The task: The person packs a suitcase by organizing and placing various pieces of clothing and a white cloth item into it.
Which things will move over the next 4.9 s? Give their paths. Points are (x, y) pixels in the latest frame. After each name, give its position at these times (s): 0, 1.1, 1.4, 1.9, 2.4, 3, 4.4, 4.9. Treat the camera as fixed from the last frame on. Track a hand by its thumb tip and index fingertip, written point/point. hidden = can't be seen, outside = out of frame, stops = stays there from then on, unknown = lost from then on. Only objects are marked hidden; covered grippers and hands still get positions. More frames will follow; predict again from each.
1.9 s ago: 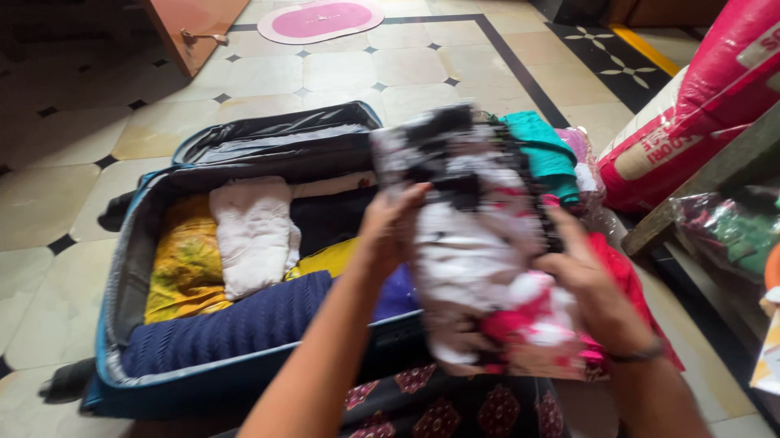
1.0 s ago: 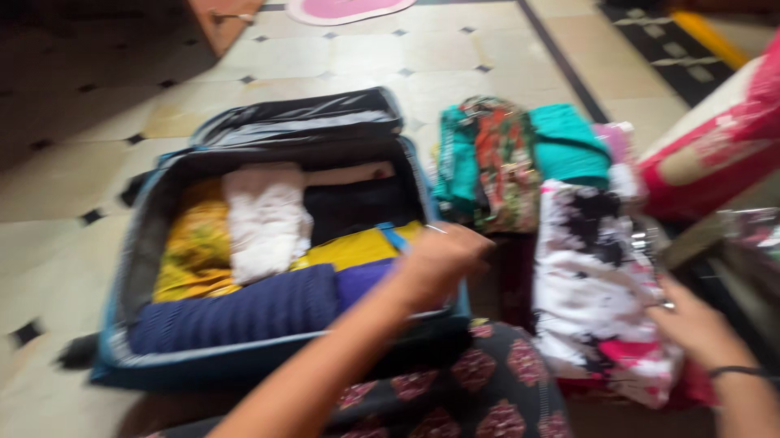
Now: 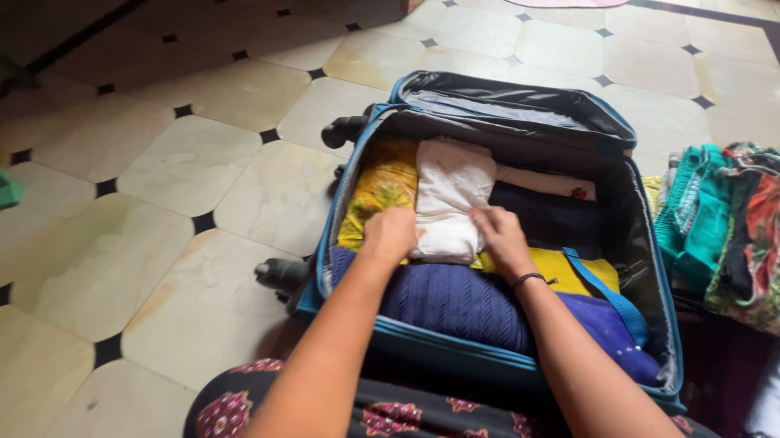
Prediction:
folded white embroidered cloth: (451, 200) (459, 196) (469, 190) (455, 203) (457, 196) (457, 183) (448, 198) (471, 195)
left hand: (428, 231)/(410, 225) (456, 189)/(446, 194) (439, 158)/(457, 173) (443, 175)/(460, 197) (446, 182)/(448, 184) (444, 176)/(448, 175) (441, 209)/(447, 209) (449, 201)/(451, 200)
right hand: (466, 227)/(468, 214) (479, 186)/(475, 188) (503, 164)/(487, 161) (474, 191)/(458, 192) (483, 179)/(466, 194) (512, 158)/(492, 159) (489, 182)/(489, 186) (523, 198)/(503, 196)

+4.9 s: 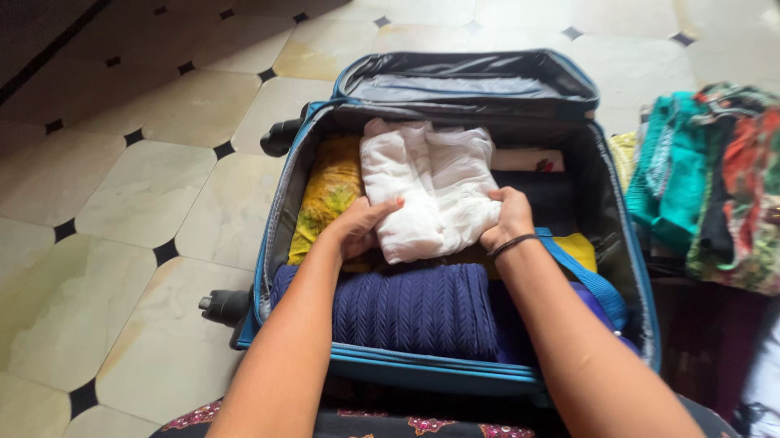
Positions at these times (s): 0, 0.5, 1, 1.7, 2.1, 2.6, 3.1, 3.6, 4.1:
folded white embroidered cloth: (428, 191) (403, 196) (410, 210) (373, 148) (420, 190) (448, 169) (408, 196) (415, 198) (407, 195)
left hand: (399, 203)/(406, 200) (378, 184)/(400, 201) (396, 220)/(405, 227) (376, 198)/(364, 178) (422, 221)/(410, 204) (422, 240)/(425, 233) (393, 174)/(364, 157) (399, 159)/(389, 169) (386, 160)/(402, 166)
right hand: (482, 187)/(463, 186) (409, 211)/(395, 179) (448, 183)/(443, 173) (443, 155)/(432, 136) (429, 192)/(425, 185) (466, 153)/(453, 135) (431, 181)/(440, 180) (431, 188)/(427, 160) (413, 180)/(425, 161)

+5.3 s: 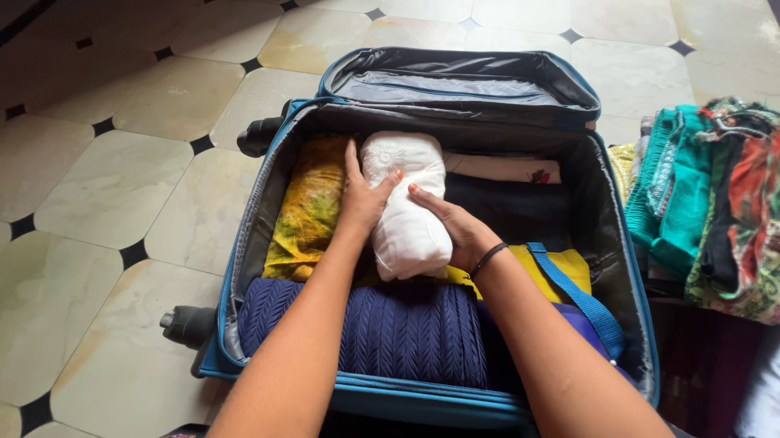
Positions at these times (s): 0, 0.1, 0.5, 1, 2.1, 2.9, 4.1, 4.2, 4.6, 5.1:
folded white embroidered cloth: (406, 204) (406, 205) (407, 197) (390, 200) (448, 219) outside outside outside outside outside
rolled navy blue knit garment: (366, 331) (366, 331) (366, 331) (366, 331) (366, 331) (366, 331) (366, 331) (366, 331) (366, 331) (370, 312)
left hand: (394, 171)/(347, 144) (395, 174)/(353, 139) (373, 149)/(388, 156) (359, 152)/(374, 147) (408, 146)/(406, 139) outside outside outside (619, 269)/(668, 235) (415, 268)/(407, 258)
right hand: (411, 192)/(398, 197) (411, 194)/(396, 204) (408, 184)/(419, 152) (400, 212)/(393, 209) (475, 230)/(475, 199) outside outside outside outside outside

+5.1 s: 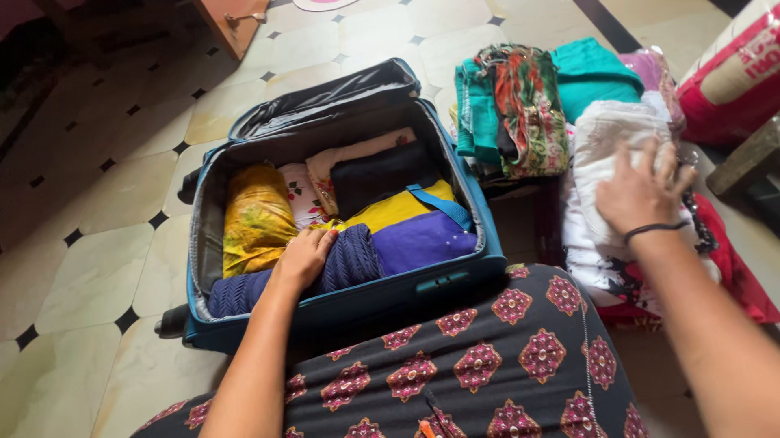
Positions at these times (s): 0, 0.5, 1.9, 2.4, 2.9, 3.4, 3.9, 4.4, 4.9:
rolled navy blue knit garment: (295, 275) (291, 274) (341, 187) (351, 200) (356, 205) (338, 197) (345, 185) (333, 179) (347, 211)
left hand: (330, 238)/(327, 235) (328, 224)/(326, 236) (336, 166)/(344, 163) (319, 183)/(331, 178) (332, 199)/(335, 203) (304, 198)/(304, 197) (292, 193)/(306, 178) (292, 186)/(300, 177) (268, 238)/(259, 235)
right hand: (597, 177)/(619, 142) (339, 263)/(370, 257) (401, 161)/(374, 160) (377, 199)/(372, 188) (380, 200)/(382, 194) (388, 182)/(385, 190) (402, 168)/(404, 165) (398, 186)/(406, 161) (418, 196)/(418, 169)

